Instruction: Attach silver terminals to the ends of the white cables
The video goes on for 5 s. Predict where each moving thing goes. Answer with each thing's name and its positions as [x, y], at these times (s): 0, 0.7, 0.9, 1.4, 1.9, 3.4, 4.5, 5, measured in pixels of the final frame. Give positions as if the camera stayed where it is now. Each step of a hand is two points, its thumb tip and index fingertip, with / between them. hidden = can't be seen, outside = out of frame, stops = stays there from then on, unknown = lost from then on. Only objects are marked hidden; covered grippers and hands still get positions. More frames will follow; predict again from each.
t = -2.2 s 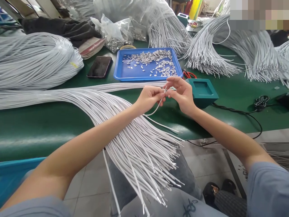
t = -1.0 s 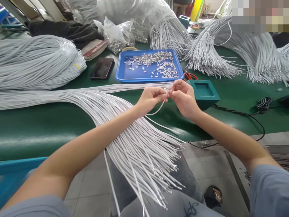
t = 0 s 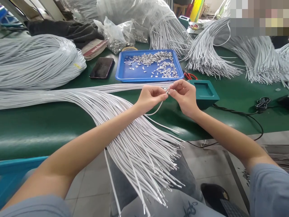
white cable: [159, 107] [159, 109] [163, 93] [155, 108] [156, 106] [155, 109] [153, 110] [180, 125]
left hand: [174, 98]/[166, 98] [173, 98]/[168, 101] [164, 94]/[165, 98] [169, 92]/[164, 95] [170, 92]/[165, 97] [163, 95]/[162, 90] [160, 95]/[160, 90] [172, 126]/[181, 128]
right hand: [168, 90]/[172, 90] [167, 93]/[176, 96] [166, 96]/[176, 93] [169, 92]/[165, 84] [167, 90]/[162, 92] [172, 95]/[175, 94] [176, 84]/[170, 83] [153, 111]/[149, 112]

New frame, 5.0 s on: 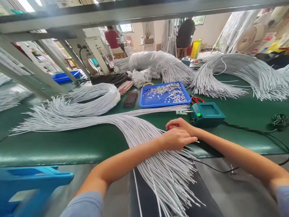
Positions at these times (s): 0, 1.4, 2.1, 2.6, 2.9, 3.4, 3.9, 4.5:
white cable: [194, 140] [188, 126] [173, 125] stops
left hand: [186, 141]/[195, 143] [189, 128]/[189, 131] [181, 116]/[179, 118] [182, 116]/[179, 118] [182, 116]/[179, 118] [183, 117]/[180, 118] [180, 115]/[178, 115] [182, 117]/[179, 117]
right hand: [169, 128]/[166, 129] [169, 126]/[169, 125] [177, 112]/[175, 105] [177, 112]/[178, 110] [181, 108]/[177, 107] [179, 110]/[177, 104] [179, 111]/[176, 105] [179, 110]/[176, 103]

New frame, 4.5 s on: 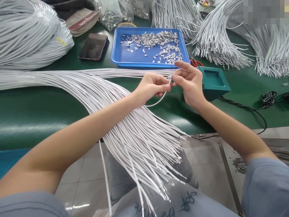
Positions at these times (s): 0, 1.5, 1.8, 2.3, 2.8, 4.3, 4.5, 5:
white cable: [161, 99] [160, 98] [160, 99] [160, 99] [161, 98] [155, 96] [156, 97] [157, 98]
left hand: [175, 86]/[170, 87] [173, 86]/[168, 85] [175, 85]/[167, 86] [174, 85]/[167, 86] [176, 86]/[170, 90] [169, 84]/[166, 87] [167, 86]/[166, 89] [167, 85]/[167, 88]
right hand: [172, 75]/[170, 63] [168, 80]/[166, 69] [169, 79]/[166, 73] [171, 77]/[171, 76] [168, 78]/[169, 68] [170, 79]/[164, 80] [168, 78]/[164, 82] [170, 79]/[169, 84]

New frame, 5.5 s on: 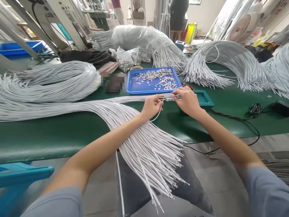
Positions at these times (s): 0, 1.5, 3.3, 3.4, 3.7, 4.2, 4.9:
white cable: [158, 114] [158, 116] [172, 129] [176, 130] [156, 111] stops
left hand: [161, 103]/[165, 98] [163, 106]/[163, 102] [172, 117]/[170, 118] [178, 131]/[175, 130] [165, 98]/[162, 104] [167, 101]/[165, 102] [167, 101]/[164, 102]
right hand: [172, 96]/[170, 95] [171, 99]/[173, 99] [151, 118]/[150, 119] [151, 120]/[150, 119] [162, 100]/[159, 95] [163, 99]/[161, 92] [166, 96]/[164, 96]

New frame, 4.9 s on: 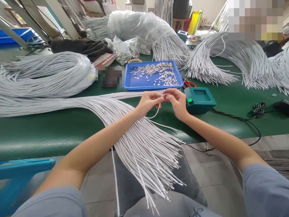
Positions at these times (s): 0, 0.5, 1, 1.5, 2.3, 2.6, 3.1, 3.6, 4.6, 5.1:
right hand: [166, 94]/[164, 94] [166, 96]/[166, 89] [167, 96]/[166, 89] [164, 96]/[161, 93] [167, 94]/[167, 88] [165, 96]/[167, 88] [166, 96]/[167, 88] [163, 96]/[164, 89] [164, 93]/[167, 97] [169, 90]/[163, 97]

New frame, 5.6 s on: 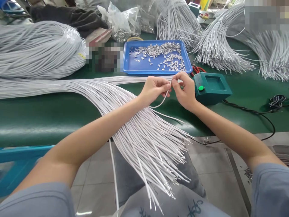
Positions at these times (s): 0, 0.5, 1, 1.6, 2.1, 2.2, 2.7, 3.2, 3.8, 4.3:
white cable: [163, 101] [161, 97] [160, 98] [158, 97] [159, 101] [159, 102] [160, 102] stops
left hand: [177, 86]/[171, 90] [167, 81]/[167, 84] [170, 83]/[167, 87] [163, 79]/[166, 81] [164, 87]/[168, 81] [163, 88]/[167, 82] [166, 88]/[166, 83] [167, 89]/[167, 84] [168, 90]/[167, 85] [168, 92]/[167, 87]
right hand: [170, 79]/[172, 86] [171, 80]/[169, 82] [169, 81]/[165, 80] [168, 79]/[166, 82] [182, 88]/[181, 86] [181, 88]/[182, 87] [180, 88]/[182, 87] [179, 92]/[183, 92] [178, 91]/[183, 91] [176, 91]/[181, 91]

